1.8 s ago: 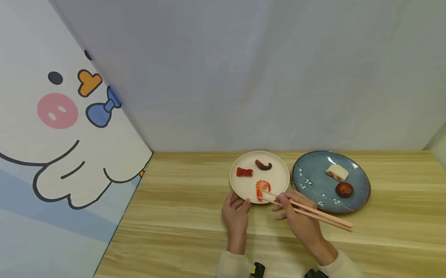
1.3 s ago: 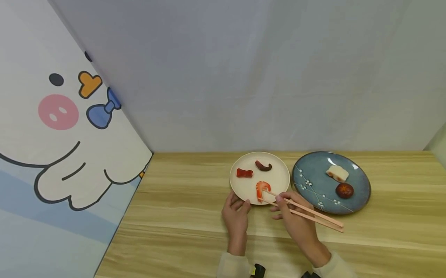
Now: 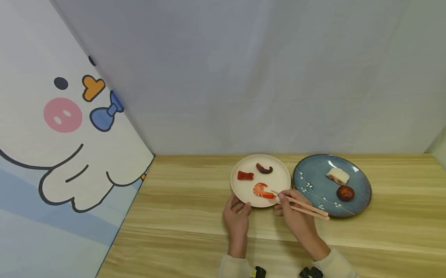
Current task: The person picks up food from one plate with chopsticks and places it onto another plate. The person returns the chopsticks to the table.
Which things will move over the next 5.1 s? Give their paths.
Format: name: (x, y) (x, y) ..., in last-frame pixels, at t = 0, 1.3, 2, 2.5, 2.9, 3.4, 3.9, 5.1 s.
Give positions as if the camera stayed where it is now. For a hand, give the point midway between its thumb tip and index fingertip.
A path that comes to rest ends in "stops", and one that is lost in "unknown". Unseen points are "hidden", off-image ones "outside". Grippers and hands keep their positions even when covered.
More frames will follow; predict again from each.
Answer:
pair of pink chopsticks: (300, 206) (291, 198) (298, 196) (304, 195) (309, 196) (313, 196) (317, 199) (317, 199)
right hand: (271, 190) (264, 185) (269, 184) (275, 183) (278, 182) (281, 183) (283, 184) (284, 185)

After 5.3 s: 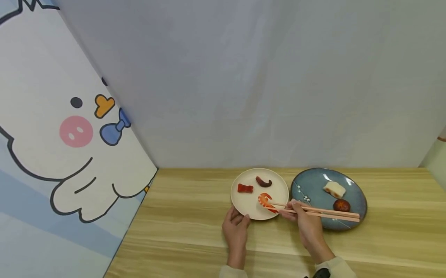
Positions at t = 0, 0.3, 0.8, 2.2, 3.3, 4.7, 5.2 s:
pair of pink chopsticks: (314, 212) (313, 212) (314, 212) (323, 212) (336, 212) (357, 214) (364, 216)
orange shrimp: (266, 202) (265, 201) (264, 202) (272, 199) (283, 195) (304, 193) (309, 195)
right hand: (282, 196) (282, 197) (282, 197) (291, 196) (302, 194) (323, 194) (330, 196)

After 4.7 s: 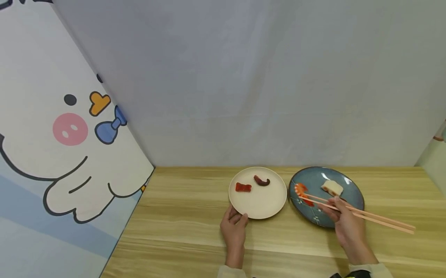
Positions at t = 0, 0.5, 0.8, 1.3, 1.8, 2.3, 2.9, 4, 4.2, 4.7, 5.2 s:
pair of pink chopsticks: (355, 212) (362, 214) (364, 215) (368, 217) (371, 217) (375, 218) (378, 219) (380, 220) (379, 220) (378, 218) (375, 217)
orange shrimp: (302, 192) (307, 193) (309, 193) (312, 193) (315, 193) (318, 194) (321, 194) (321, 197) stops
right hand: (322, 193) (328, 194) (330, 195) (332, 195) (336, 195) (339, 195) (342, 196) (342, 197) (341, 197) (340, 197) (336, 195)

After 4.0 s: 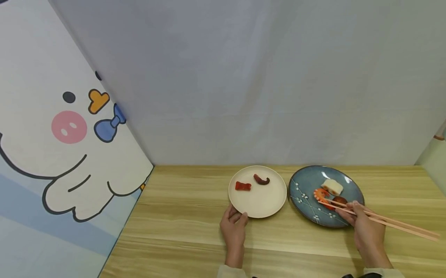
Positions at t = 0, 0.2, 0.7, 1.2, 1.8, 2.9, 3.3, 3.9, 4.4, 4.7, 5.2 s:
pair of pink chopsticks: (379, 219) (378, 219) (377, 217) (375, 216) (372, 214) (371, 215) (371, 215) (375, 217) (377, 216) (373, 215) (364, 216)
right hand: (341, 196) (340, 196) (340, 196) (335, 194) (332, 193) (332, 194) (331, 194) (333, 195) (334, 192) (330, 192) (323, 193)

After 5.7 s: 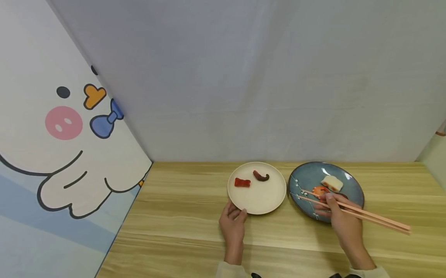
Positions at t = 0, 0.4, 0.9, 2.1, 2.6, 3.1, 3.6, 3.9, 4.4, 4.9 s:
pair of pink chopsticks: (355, 211) (348, 210) (340, 207) (327, 200) (321, 196) (314, 192) (309, 187) (305, 185) (301, 183) (297, 181)
right hand: (315, 190) (310, 189) (302, 188) (292, 183) (287, 180) (283, 177) (278, 175) (276, 174) (273, 172) (270, 171)

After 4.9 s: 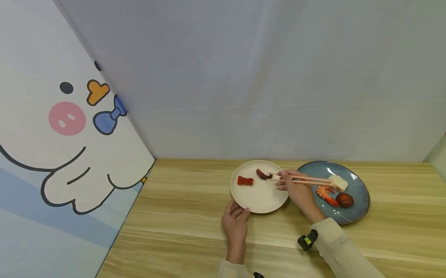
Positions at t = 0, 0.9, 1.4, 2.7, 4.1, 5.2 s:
pair of pink chopsticks: (301, 180) (297, 177) (293, 175) (294, 172) (301, 178) (310, 183)

